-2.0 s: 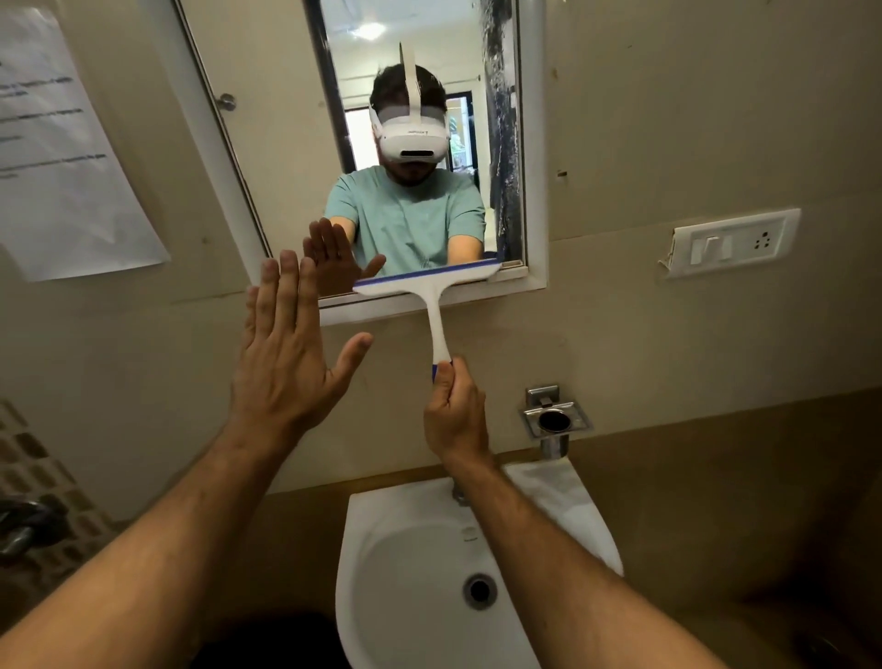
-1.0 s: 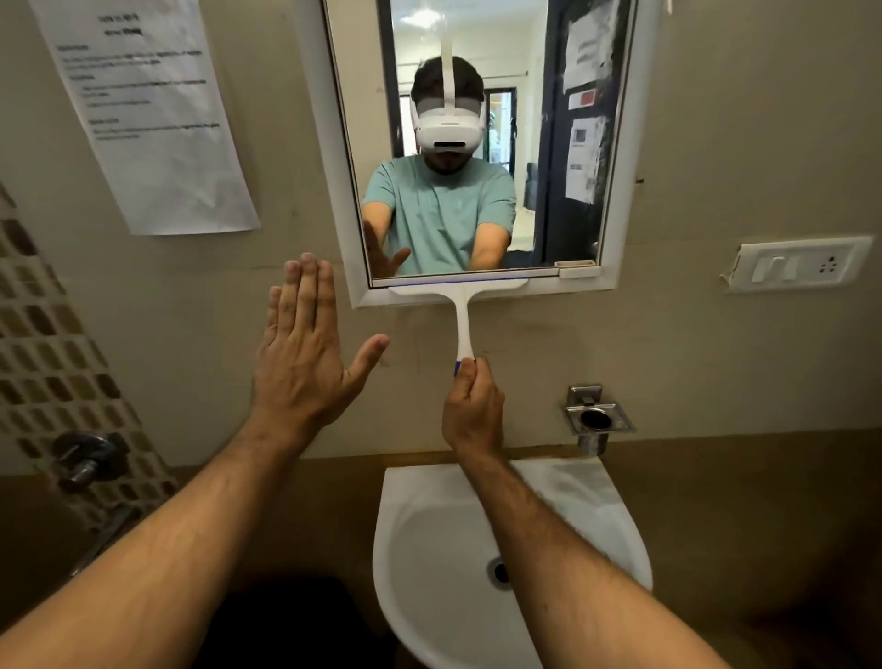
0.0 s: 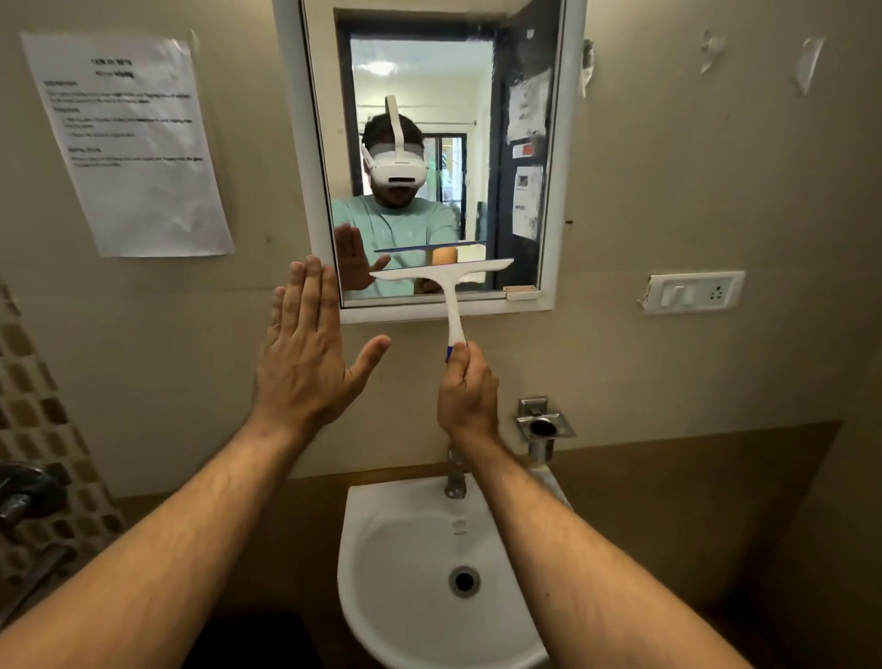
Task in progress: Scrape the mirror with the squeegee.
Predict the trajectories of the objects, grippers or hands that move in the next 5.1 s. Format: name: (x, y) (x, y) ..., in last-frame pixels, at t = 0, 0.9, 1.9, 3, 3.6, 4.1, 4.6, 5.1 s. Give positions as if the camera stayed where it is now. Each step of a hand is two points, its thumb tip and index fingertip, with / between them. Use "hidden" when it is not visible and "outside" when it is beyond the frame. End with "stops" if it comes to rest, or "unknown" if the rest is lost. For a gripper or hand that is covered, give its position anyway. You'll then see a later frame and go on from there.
white squeegee with blue grip: (451, 295) outside (497, 78) (513, 95) (508, 117) (504, 142) (502, 213) (499, 242)
left hand: (383, 332)/(324, 263) (456, 121)/(387, 36) (420, 138)/(367, 60) (421, 165)/(359, 94) (409, 172)/(357, 107) (398, 194)/(348, 130) (401, 221)/(353, 154) (396, 217)/(341, 154)
right hand: (461, 343)/(448, 363) (531, 47)/(515, 56) (504, 121)/(484, 143) (519, 139)/(499, 163) (518, 163)/(500, 184) (518, 188)/(500, 206) (512, 256)/(499, 261) (511, 286)/(500, 287)

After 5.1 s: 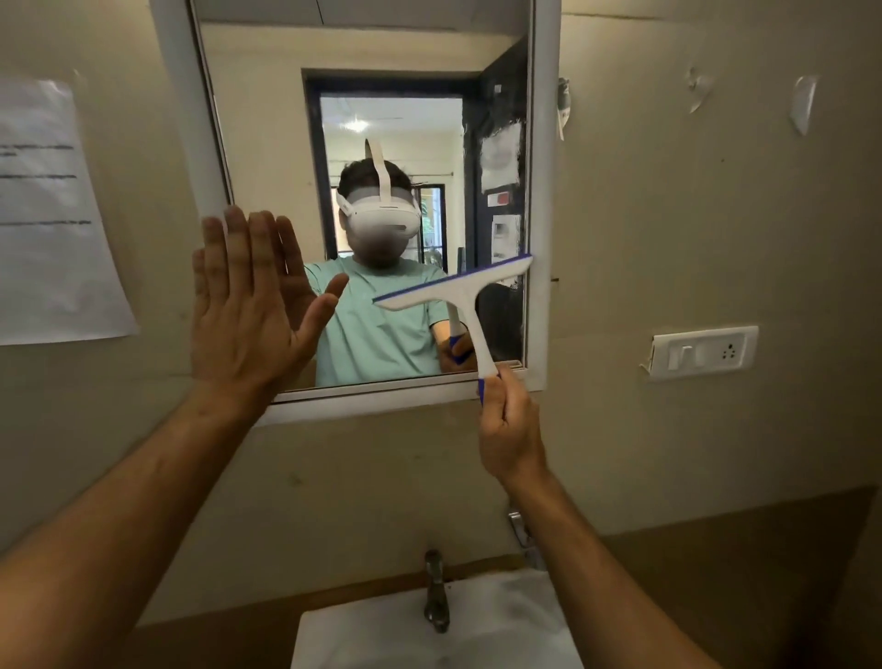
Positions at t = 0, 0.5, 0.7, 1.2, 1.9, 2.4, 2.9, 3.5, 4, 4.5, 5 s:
white squeegee with blue grip: (470, 314) (472, 299) (472, 366) (474, 356) (469, 378) (469, 393) (466, 362) (471, 375) (487, 346) (485, 306) (476, 317)
left hand: (329, 290)/(249, 212) (312, 311)/(218, 229) (313, 328)/(225, 240) (301, 361)/(245, 339) (311, 375)/(254, 327) (305, 396)/(257, 381) (305, 373)/(280, 360) (305, 403)/(270, 380) (301, 406)/(258, 364) (318, 382)/(281, 348) (321, 367)/(279, 315)
right hand: (488, 371)/(474, 373) (489, 348)/(474, 376) (490, 419)/(478, 447) (490, 409)/(476, 435) (485, 430)/(474, 461) (485, 446)/(473, 476) (482, 415)/(464, 439) (492, 426)/(478, 452) (507, 388)/(485, 411) (504, 355)/(484, 382) (500, 380)/(483, 409)

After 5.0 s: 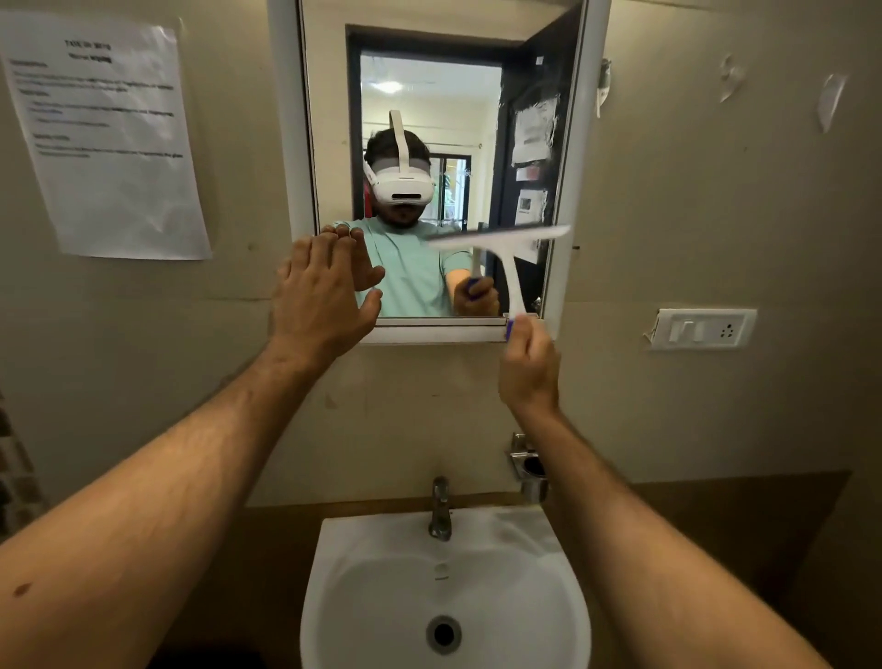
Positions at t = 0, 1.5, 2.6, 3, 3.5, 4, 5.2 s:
white squeegee with blue grip: (509, 263) (523, 24) (509, 240) (512, 216) (505, 223) (502, 244) (505, 215)
left hand: (377, 293)/(346, 246) (389, 156)/(343, 101) (392, 201)/(342, 134) (403, 208)/(353, 136) (408, 220)/(360, 148) (402, 222)/(353, 154) (372, 259)/(329, 201)
right hand: (523, 318)/(506, 340) (541, 54)/(504, 108) (523, 281)/(508, 301) (527, 258)/(508, 279) (516, 262)/(499, 274) (515, 287)/(504, 295) (521, 257)/(500, 273)

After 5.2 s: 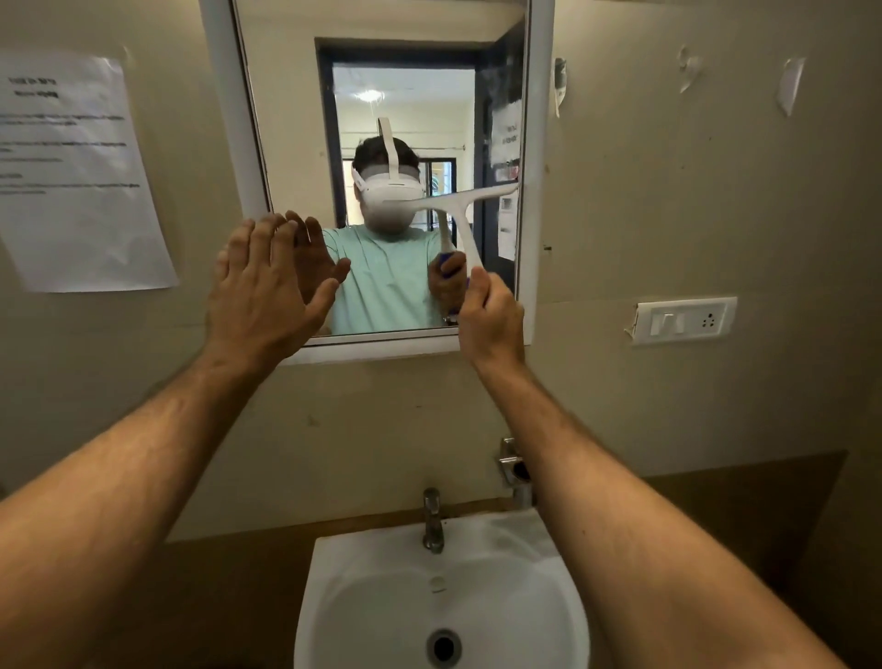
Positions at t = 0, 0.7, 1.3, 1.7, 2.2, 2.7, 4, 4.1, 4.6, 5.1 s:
white squeegee with blue grip: (463, 225) (446, 174) (459, 127) (478, 173) (471, 174) (469, 125) (472, 276) (473, 296) (445, 228) (463, 176)
left hand: (332, 278)/(284, 222) (344, 261)/(295, 211) (347, 219)/(292, 168) (335, 223)/(277, 172) (339, 230)/(283, 181) (341, 206)/(285, 155) (350, 235)/(298, 183) (355, 243)/(303, 191) (346, 272)/(301, 220) (338, 239)/(289, 185)
right hand: (482, 266)/(464, 282) (458, 215)/(442, 241) (477, 162)/(455, 193) (497, 225)/(479, 249) (489, 214)/(470, 241) (484, 162)/(463, 200) (490, 319)/(479, 338) (491, 339)/(480, 358) (467, 271)/(459, 280) (472, 246)/(465, 233)

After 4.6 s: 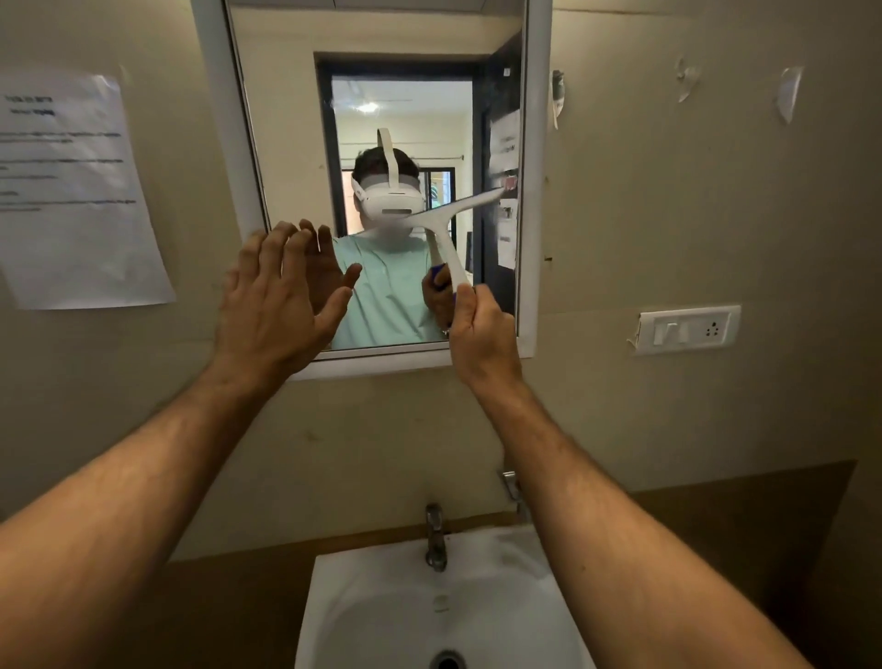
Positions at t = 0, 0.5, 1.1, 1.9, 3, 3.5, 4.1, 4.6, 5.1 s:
white squeegee with blue grip: (444, 241) (461, 189) (469, 136) (456, 234) (457, 265) (457, 356) (467, 363) (466, 350) (458, 164)
left hand: (344, 288)/(297, 235) (335, 255)/(284, 200) (352, 207)/(300, 159) (363, 266)/(315, 213) (372, 313)/(331, 256) (374, 341)/(337, 285) (371, 334)/(329, 277) (359, 324)/(312, 268) (360, 228)/(308, 166)
right hand: (467, 285)/(459, 294) (472, 260)/(465, 246) (489, 210)/(481, 185) (477, 302)/(467, 297) (467, 331)/(462, 317) (463, 422)/(454, 423) (479, 427)/(471, 432) (475, 409)/(466, 419) (479, 228)/(466, 245)

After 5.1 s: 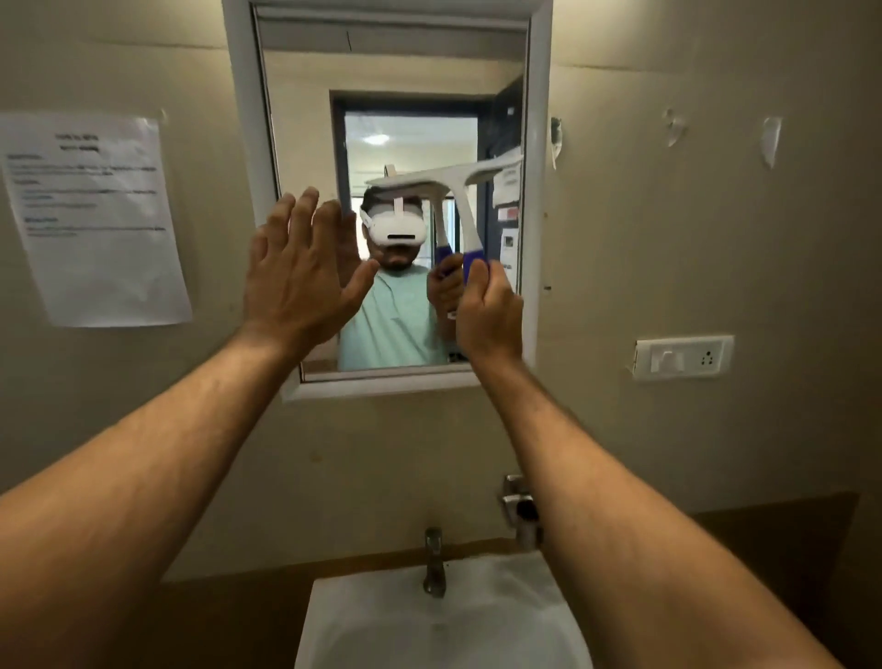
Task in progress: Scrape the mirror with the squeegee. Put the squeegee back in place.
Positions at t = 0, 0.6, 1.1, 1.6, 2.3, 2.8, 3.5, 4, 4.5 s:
white squeegee with blue grip: (463, 204) (476, 221) (467, 235) (465, 320) (469, 399) (421, 473) outside outside outside
left hand: (373, 260)/(328, 204) (366, 220)/(321, 167) (366, 272)/(321, 220) (345, 360)/(307, 301) (348, 415)/(303, 349) (292, 549)/(244, 478) outside outside outside
right hand: (481, 261)/(470, 276) (485, 266)/(475, 283) (481, 283)/(473, 291) (475, 373)/(465, 378) (483, 447)/(474, 463) (430, 532)/(421, 551) outside outside outside

